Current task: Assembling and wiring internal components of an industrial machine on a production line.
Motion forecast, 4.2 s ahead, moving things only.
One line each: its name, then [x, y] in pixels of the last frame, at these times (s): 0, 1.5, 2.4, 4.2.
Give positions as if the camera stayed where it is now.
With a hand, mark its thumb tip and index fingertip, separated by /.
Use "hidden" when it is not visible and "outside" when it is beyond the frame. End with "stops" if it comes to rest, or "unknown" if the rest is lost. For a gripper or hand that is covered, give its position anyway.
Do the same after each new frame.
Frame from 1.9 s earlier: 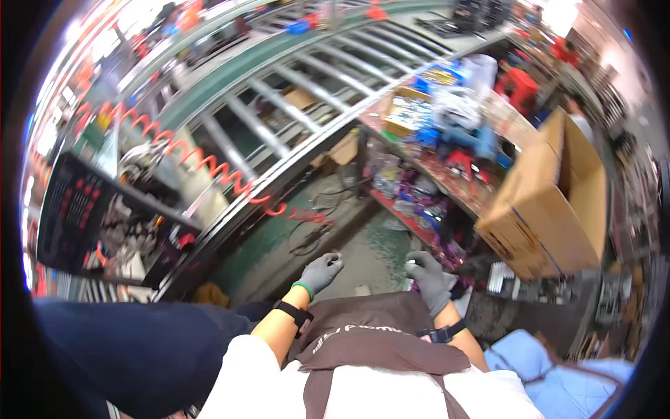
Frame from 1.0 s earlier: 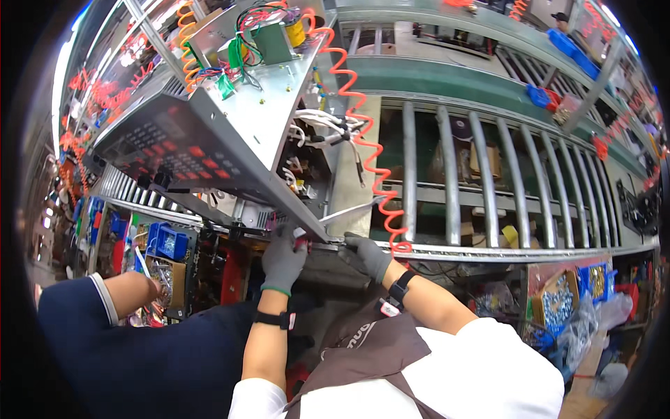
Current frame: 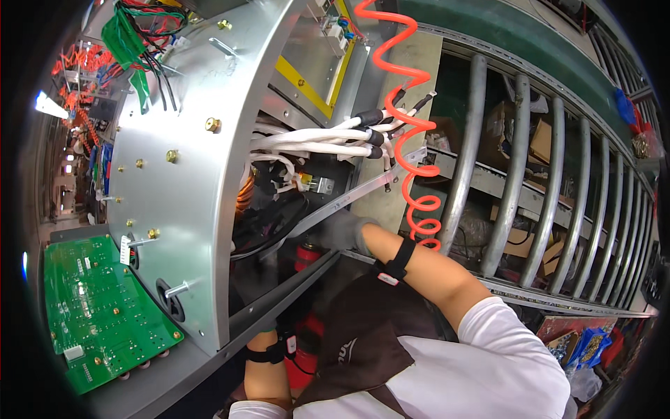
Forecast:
red round terminal socket: [307, 257] hidden [320, 240] [318, 241]
left hand: [273, 250]/[264, 237] [277, 262]/[271, 252] [269, 256]/[276, 235] [290, 261]/[276, 236]
right hand: [307, 236]/[297, 229] [310, 234]/[313, 235] [328, 229]/[309, 217] [322, 222]/[318, 219]

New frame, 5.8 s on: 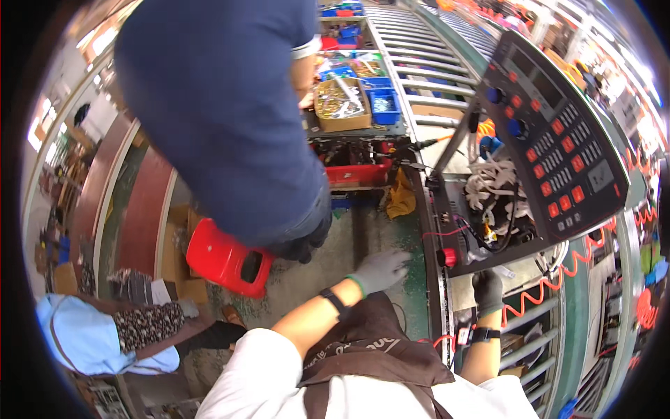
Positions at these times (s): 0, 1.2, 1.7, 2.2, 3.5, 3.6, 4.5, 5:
left hand: [399, 272]/[403, 256] [322, 391]/[323, 391] [258, 358]/[260, 357] [253, 382]/[256, 382] [221, 366]/[230, 365] [226, 364]/[235, 364] [205, 396]/[212, 397] [184, 389]/[197, 395]
right hand: [475, 272]/[472, 267] [309, 289]/[312, 287] [284, 280]/[288, 278] [253, 280]/[255, 278] [174, 320]/[175, 318] [175, 330]/[176, 328] [161, 354]/[163, 349] [172, 351]/[176, 346]

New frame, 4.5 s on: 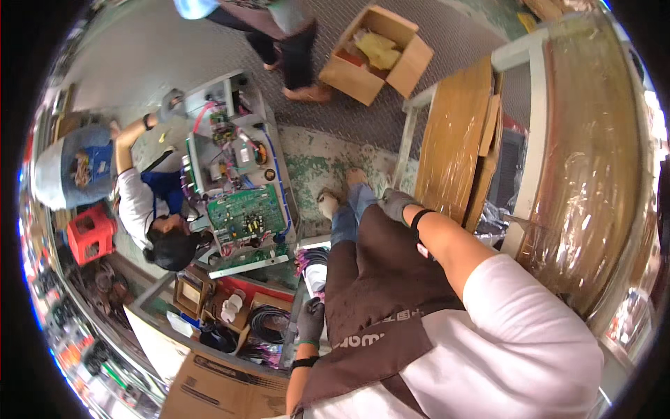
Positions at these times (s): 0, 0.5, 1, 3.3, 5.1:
left hand: [321, 305]/[317, 300] [337, 301]/[321, 294] [350, 292]/[342, 275] [276, 216]/[279, 224] [173, 55]/[186, 53]
right hand: [382, 204]/[387, 198] [383, 221]/[387, 222] [359, 245]/[361, 242] [436, 87]/[434, 81] [104, 120]/[107, 115]

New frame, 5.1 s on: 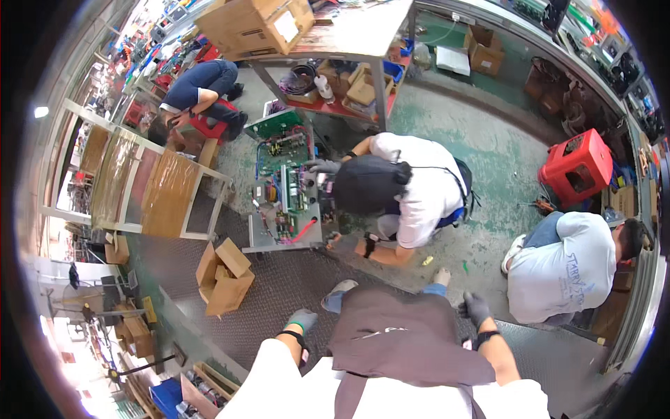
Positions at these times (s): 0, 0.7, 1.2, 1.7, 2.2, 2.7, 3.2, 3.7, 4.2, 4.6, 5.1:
left hand: [318, 316]/[314, 314] [372, 324]/[366, 326] [434, 282]/[425, 285] [468, 245]/[458, 252] [493, 212]/[487, 222] [492, 166]/[486, 173] [507, 174]/[503, 183] [499, 210]/[497, 215] [501, 205]/[500, 209] [508, 207]/[504, 214] [499, 189]/[496, 197]
right hand: [464, 293]/[461, 298] [478, 253]/[476, 252] [522, 195]/[521, 199] [525, 170]/[524, 171] [478, 134]/[475, 138] [503, 103]/[505, 105] [474, 91]/[474, 94] [474, 131]/[469, 131] [457, 121]/[452, 123] [453, 135]/[445, 134] [434, 126]/[430, 128]

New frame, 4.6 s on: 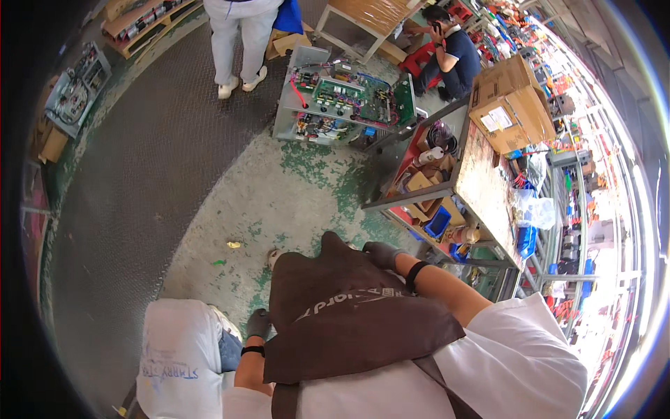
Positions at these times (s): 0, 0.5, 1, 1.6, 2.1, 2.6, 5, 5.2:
left hand: [269, 316]/[263, 312] [291, 300]/[282, 298] [362, 305]/[354, 297] [356, 310]/[351, 304] [337, 300]/[328, 294] [279, 307]/[277, 308] [191, 101]/[192, 101] [170, 98]/[173, 98]
right hand: [361, 258]/[363, 253] [373, 238]/[371, 236] [392, 271]/[384, 273] [386, 275]/[381, 275] [355, 263]/[353, 261] [330, 211]/[333, 209] [225, 203]/[217, 202] [225, 250]/[227, 254]

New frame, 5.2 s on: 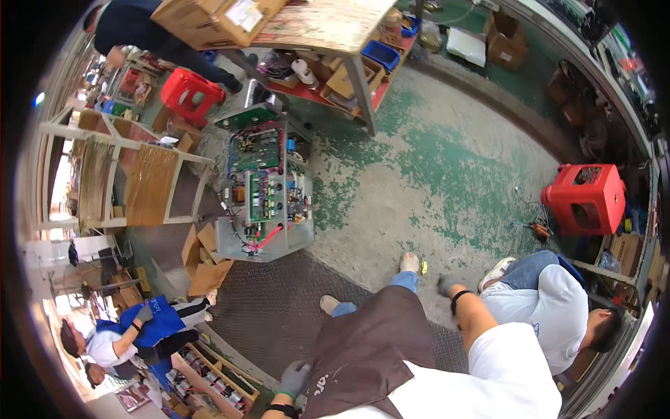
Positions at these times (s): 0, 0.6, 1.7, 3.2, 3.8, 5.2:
left hand: [307, 368]/[305, 363] [257, 370]/[257, 367] [165, 212]/[171, 209] [184, 97]/[188, 94] [189, 55]/[193, 57] outside
right hand: [434, 285]/[437, 282] [268, 309]/[269, 301] [254, 233]/[258, 231] [208, 49]/[214, 50] [228, 35]/[231, 38] outside

